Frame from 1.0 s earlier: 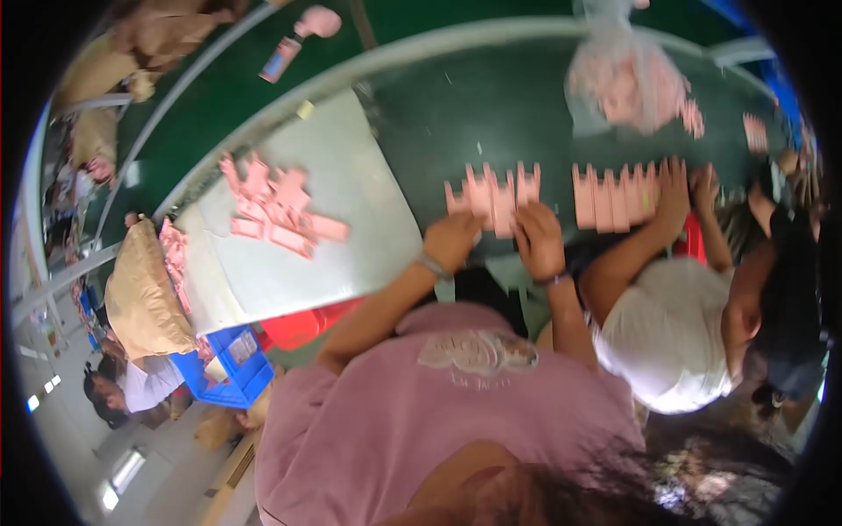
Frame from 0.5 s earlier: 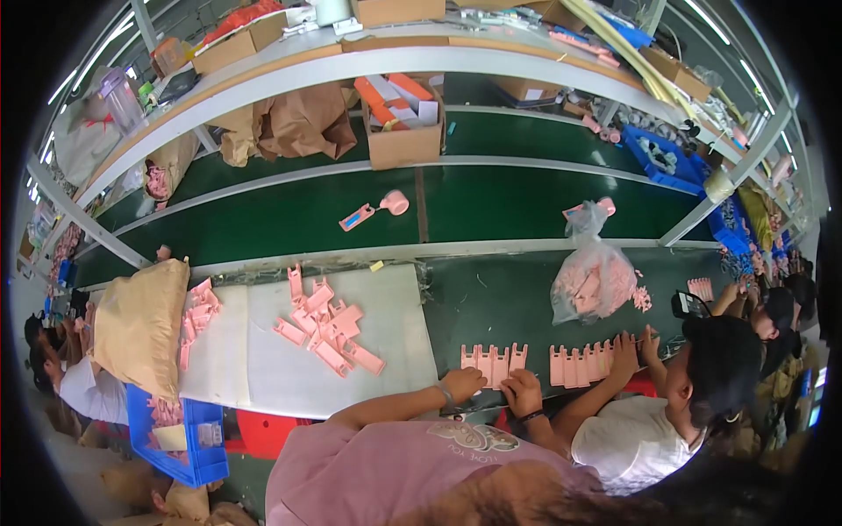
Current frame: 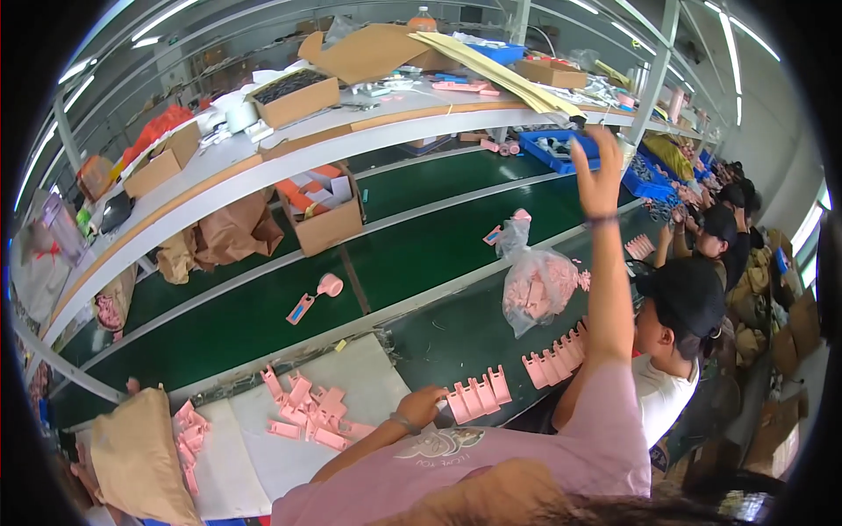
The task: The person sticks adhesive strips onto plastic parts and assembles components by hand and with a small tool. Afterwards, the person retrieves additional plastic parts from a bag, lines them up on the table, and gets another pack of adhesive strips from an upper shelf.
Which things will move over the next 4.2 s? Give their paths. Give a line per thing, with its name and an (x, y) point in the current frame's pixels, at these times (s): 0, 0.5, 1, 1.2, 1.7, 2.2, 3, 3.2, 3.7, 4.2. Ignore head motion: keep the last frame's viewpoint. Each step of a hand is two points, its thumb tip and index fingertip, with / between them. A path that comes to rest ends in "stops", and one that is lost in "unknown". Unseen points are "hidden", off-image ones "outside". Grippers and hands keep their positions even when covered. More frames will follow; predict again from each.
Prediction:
yellow adhesive strip sheet: (503, 74) (504, 72) (563, 60) (581, 63) (562, 186) (427, 349) (385, 446) stops
pink mini fan assembly with wired head and battery handle: (313, 299) (313, 299) (313, 299) (313, 299) (313, 299) (313, 299) (313, 299) (295, 312) (309, 335) (354, 360)
left hand: (437, 408)/(449, 395) (419, 405)/(431, 396) (421, 411)/(430, 403) (422, 414)/(434, 404) (443, 359)/(448, 344) (429, 372)/(400, 330) (284, 373)/(286, 362) (265, 330)/(258, 318) (281, 335)/(278, 332) (318, 353)/(319, 334)
right hand: (575, 147)/(589, 131) (573, 125)/(562, 100) (583, 53)/(580, 41) (594, 50)/(597, 54) (609, 78)/(614, 65) (470, 227)/(435, 210) (368, 349)/(375, 347) (296, 324)/(289, 319) (287, 318)/(287, 311) (336, 347)/(330, 338)

